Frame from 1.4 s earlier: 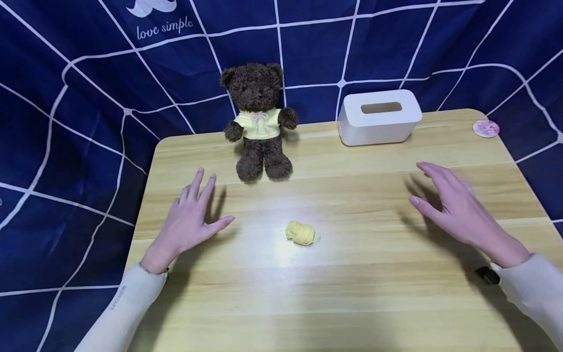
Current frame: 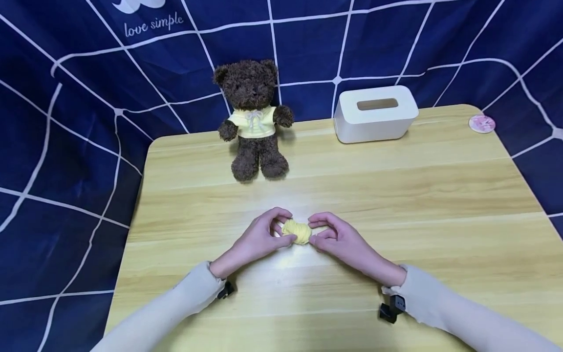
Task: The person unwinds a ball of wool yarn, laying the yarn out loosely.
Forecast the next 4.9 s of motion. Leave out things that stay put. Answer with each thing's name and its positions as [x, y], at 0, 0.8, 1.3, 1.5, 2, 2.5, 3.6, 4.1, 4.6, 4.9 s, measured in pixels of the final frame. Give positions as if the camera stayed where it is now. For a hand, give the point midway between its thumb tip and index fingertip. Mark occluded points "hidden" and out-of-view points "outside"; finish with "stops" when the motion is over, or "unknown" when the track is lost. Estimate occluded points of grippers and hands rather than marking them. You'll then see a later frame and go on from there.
yellow ball of yarn: [297, 232] [296, 208] [295, 204] [294, 204] [287, 206] [279, 204] [266, 199] [262, 196] stops
left hand: [302, 230] [305, 208] [306, 206] [305, 207] [298, 211] [287, 209] [288, 203] [284, 196] [279, 197] [278, 198]
right hand: [318, 231] [320, 208] [317, 202] [315, 200] [321, 194] [342, 188] [370, 178] [409, 166] [448, 168] [467, 171]

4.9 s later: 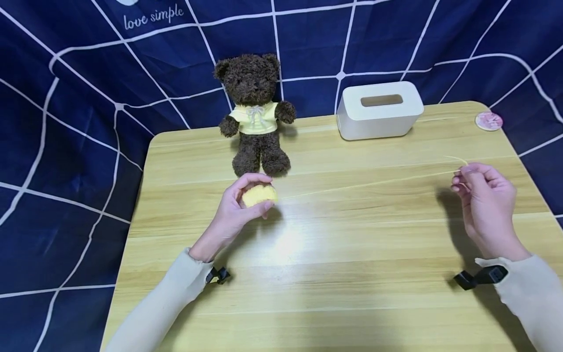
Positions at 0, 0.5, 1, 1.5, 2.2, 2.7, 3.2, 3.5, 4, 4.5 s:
right hand: [474, 169] [479, 184] [460, 195] [435, 183] [317, 205] [322, 216] [376, 188] [417, 178] [477, 169] [482, 176]

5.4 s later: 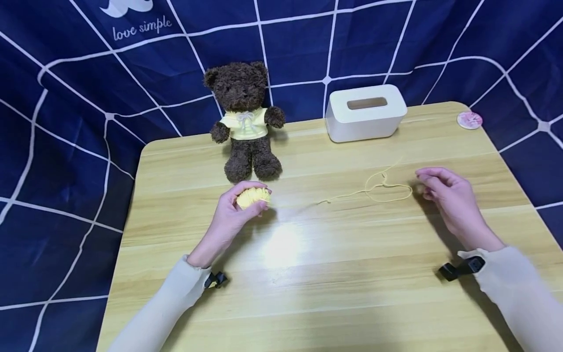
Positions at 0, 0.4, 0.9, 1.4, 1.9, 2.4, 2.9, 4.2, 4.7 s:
right hand: [429, 174] [361, 185] [313, 206] [344, 196] [408, 172] [452, 167] [441, 181] [311, 211] [360, 188]

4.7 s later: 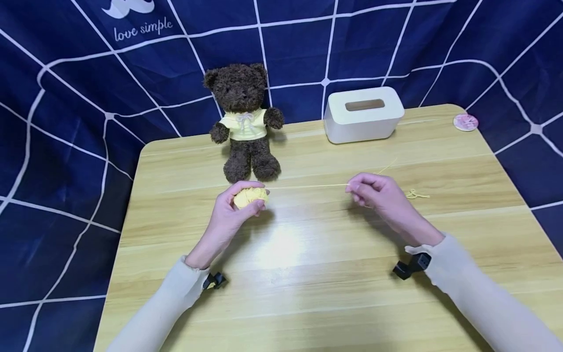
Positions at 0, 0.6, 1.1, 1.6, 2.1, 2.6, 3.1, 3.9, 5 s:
left hand: [271, 195] [265, 197] [260, 195] [261, 196] [257, 193] [262, 192] [265, 193] [266, 195] [259, 195]
right hand: [358, 188] [426, 169] [459, 165] [466, 163] [450, 173] [438, 172] [362, 182] [339, 195] [444, 148]

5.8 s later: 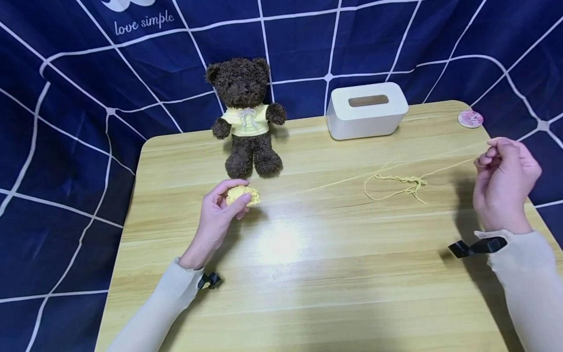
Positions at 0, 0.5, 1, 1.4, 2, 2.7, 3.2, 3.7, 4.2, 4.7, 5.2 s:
yellow ball of yarn: [242, 197] [244, 192] [251, 191] [253, 192] [257, 192] [255, 197] [252, 193] [249, 195] [247, 194] [245, 191] [242, 189]
left hand: [256, 191] [257, 189] [264, 189] [266, 190] [270, 191] [267, 194] [263, 190] [260, 192] [257, 191] [250, 188] [247, 184]
right hand: [502, 142] [449, 171] [436, 169] [383, 176] [307, 205] [351, 184] [391, 168] [435, 154] [474, 152] [487, 152] [450, 169]

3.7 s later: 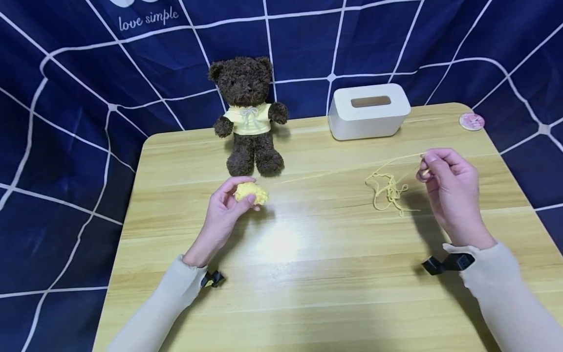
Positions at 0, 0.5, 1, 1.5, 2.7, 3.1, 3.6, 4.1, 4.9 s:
yellow ball of yarn: [251, 194] [249, 192] [247, 190] [245, 187] [253, 189] [247, 189] [243, 192] [236, 191] [235, 186]
left hand: [262, 190] [259, 190] [252, 187] [249, 182] [259, 189] [256, 189] [260, 189] [252, 187] [246, 184]
right hand: [437, 155] [476, 154] [489, 153] [452, 170] [323, 195] [327, 206] [366, 190] [421, 166] [471, 165]

